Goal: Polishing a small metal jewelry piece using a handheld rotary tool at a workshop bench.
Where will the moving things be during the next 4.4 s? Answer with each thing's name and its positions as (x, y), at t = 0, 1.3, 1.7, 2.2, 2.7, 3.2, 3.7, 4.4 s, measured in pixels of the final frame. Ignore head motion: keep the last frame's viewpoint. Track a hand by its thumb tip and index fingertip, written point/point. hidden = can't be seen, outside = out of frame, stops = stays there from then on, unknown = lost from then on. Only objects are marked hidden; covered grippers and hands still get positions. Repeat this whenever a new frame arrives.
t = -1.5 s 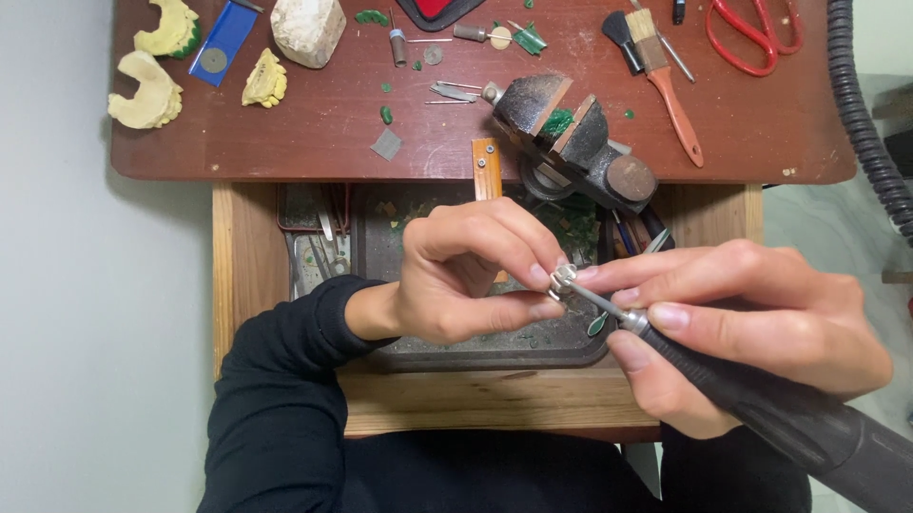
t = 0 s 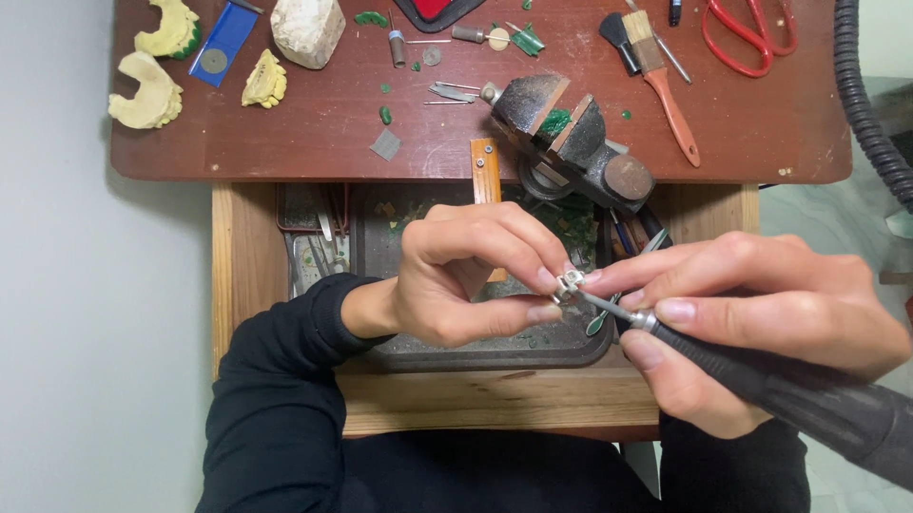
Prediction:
black handheld rotary tool: (770, 385) (773, 351) (772, 358) (777, 365) (779, 352) (773, 357) (780, 357) (775, 366)
right hand: (636, 336)/(678, 314) (648, 316)/(689, 296) (650, 323)/(688, 303) (646, 325)/(690, 310) (670, 313)/(708, 300) (652, 319)/(695, 308) (669, 319)/(711, 307) (649, 323)/(692, 303)

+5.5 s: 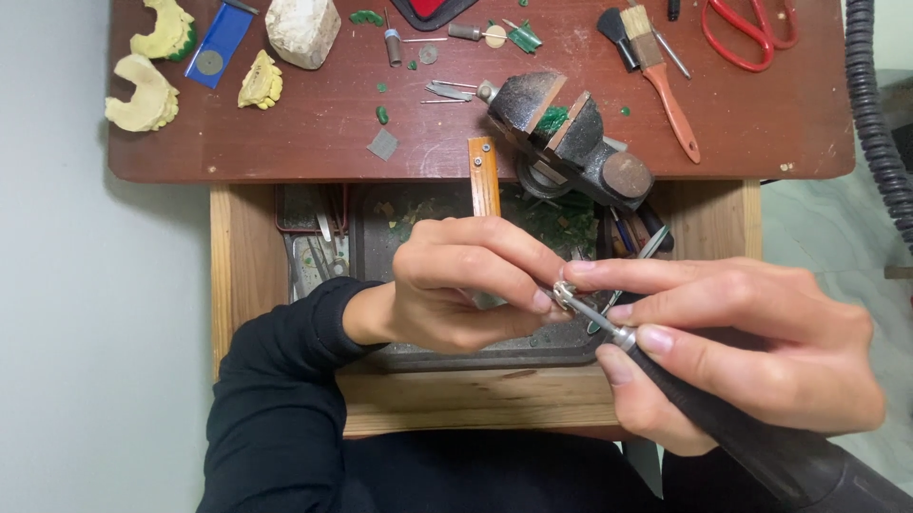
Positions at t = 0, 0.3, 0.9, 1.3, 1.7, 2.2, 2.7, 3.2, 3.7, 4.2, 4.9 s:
black handheld rotary tool: (742, 433) (741, 435) (749, 429) (748, 430) (745, 431) (782, 390) (765, 394) (763, 382) (770, 337) (768, 324) (769, 328)
left hand: (562, 317)/(545, 306) (563, 317)/(545, 305) (563, 318)/(545, 306) (563, 313)/(546, 306) (561, 314)/(548, 303) (543, 328)/(545, 289) (553, 325)/(552, 283) (560, 314)/(559, 276) (553, 305)/(558, 272) (554, 299)/(561, 267) (553, 298)/(561, 269)
right hand: (606, 331)/(643, 350) (606, 331)/(645, 348) (608, 328)/(657, 347) (608, 325)/(651, 343) (607, 330)/(646, 347) (662, 339)/(699, 331) (622, 337)/(666, 315) (619, 321)/(651, 308) (625, 306)/(658, 288) (625, 300)/(660, 282) (621, 300)/(659, 286)

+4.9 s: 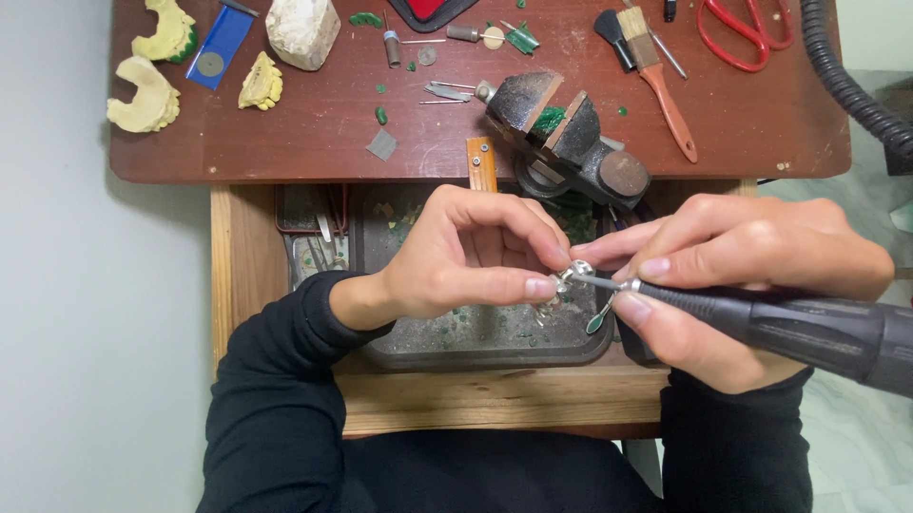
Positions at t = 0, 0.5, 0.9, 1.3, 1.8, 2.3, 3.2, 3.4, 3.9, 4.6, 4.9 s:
silver dental grill jewelry piece: (568, 279) (562, 283) (567, 269) (573, 249) (574, 246) (577, 247) (576, 244) (568, 246) (561, 248) (554, 262) (550, 270)
black handheld rotary tool: (763, 322) (783, 367) (769, 406) (753, 396) (746, 380) (744, 376) (745, 364) (753, 358) (745, 356) (744, 372) (743, 383)
left hand: (551, 294)/(558, 265) (542, 300)/(551, 246) (550, 278)/(545, 264) (537, 289)/(540, 281) (542, 289)/(546, 277) (545, 283)/(547, 283) (548, 282)/(550, 282) (537, 285)/(545, 289) (542, 283)/(544, 287) (536, 287)/(539, 295) (527, 300)/(534, 301)
right hand: (618, 295)/(656, 281) (672, 324)/(713, 312) (639, 349)/(685, 334) (608, 330)/(653, 322) (601, 314)/(646, 311) (594, 316)/(638, 308) (598, 306)/(638, 301) (627, 321)/(664, 300) (602, 312)/(643, 300) (594, 324)/(635, 313) (598, 329)/(639, 320)

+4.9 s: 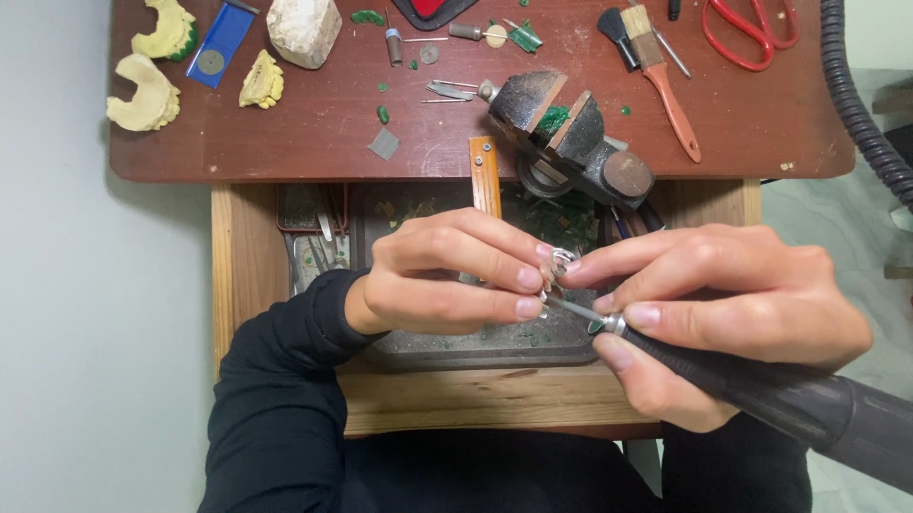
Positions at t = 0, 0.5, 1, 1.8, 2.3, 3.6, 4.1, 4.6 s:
silver dental grill jewelry piece: (553, 272) (556, 266) (558, 265) (552, 266) (549, 278) (547, 285) (540, 262) (558, 236)
black handheld rotary tool: (749, 388) (748, 381) (756, 382) (753, 363) (751, 390) (751, 380) (775, 364) (768, 341)
left hand: (530, 303)/(537, 304) (537, 301)/(541, 302) (541, 298)/(545, 303) (538, 299)/(541, 300) (530, 300)/(535, 309) (541, 307)/(536, 316) (531, 275)/(531, 291) (515, 254)/(530, 246)
right hand: (602, 332)/(644, 324) (603, 329)/(644, 320) (617, 326)/(654, 316) (614, 326)/(649, 306) (605, 338)/(647, 326) (607, 335)/(643, 324) (648, 335)/(681, 320) (631, 313)/(668, 292)

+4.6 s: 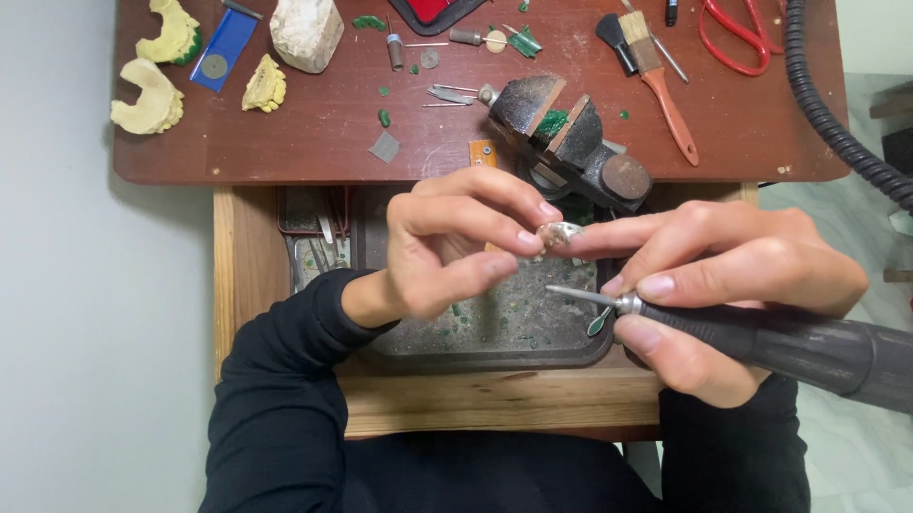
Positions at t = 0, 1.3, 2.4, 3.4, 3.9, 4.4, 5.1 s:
silver dental grill jewelry piece: (556, 237) (524, 309) (527, 314) (528, 322) stops
black handheld rotary tool: (763, 339) (741, 381) (743, 377) stops
left hand: (514, 255)/(529, 247) (542, 306)/(532, 283) (540, 312)/(531, 285) (537, 316)/(532, 292) (534, 311)/(533, 291) (540, 317)/(533, 293) (541, 315)/(538, 296)
right hand: (629, 313)/(665, 291) (587, 324)/(638, 315) (597, 330)/(643, 319) (614, 337)/(652, 320) (605, 334)/(647, 317) (598, 335)/(646, 320) (602, 341)/(648, 322)

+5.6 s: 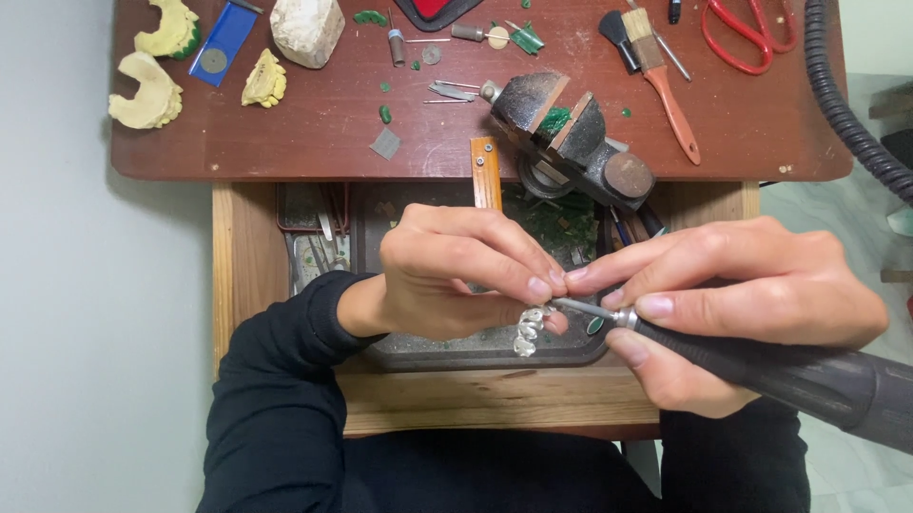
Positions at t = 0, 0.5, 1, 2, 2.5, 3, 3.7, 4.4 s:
black handheld rotary tool: (756, 368) (757, 370) (767, 365) (763, 384) (751, 396) (749, 390) stops
right hand: (604, 335)/(654, 314) (610, 335)/(653, 314) (640, 332)/(676, 317) (620, 343)/(662, 327) (581, 333)/(642, 327) (580, 330)/(642, 330) (581, 334)/(648, 330) (597, 331)/(650, 323)

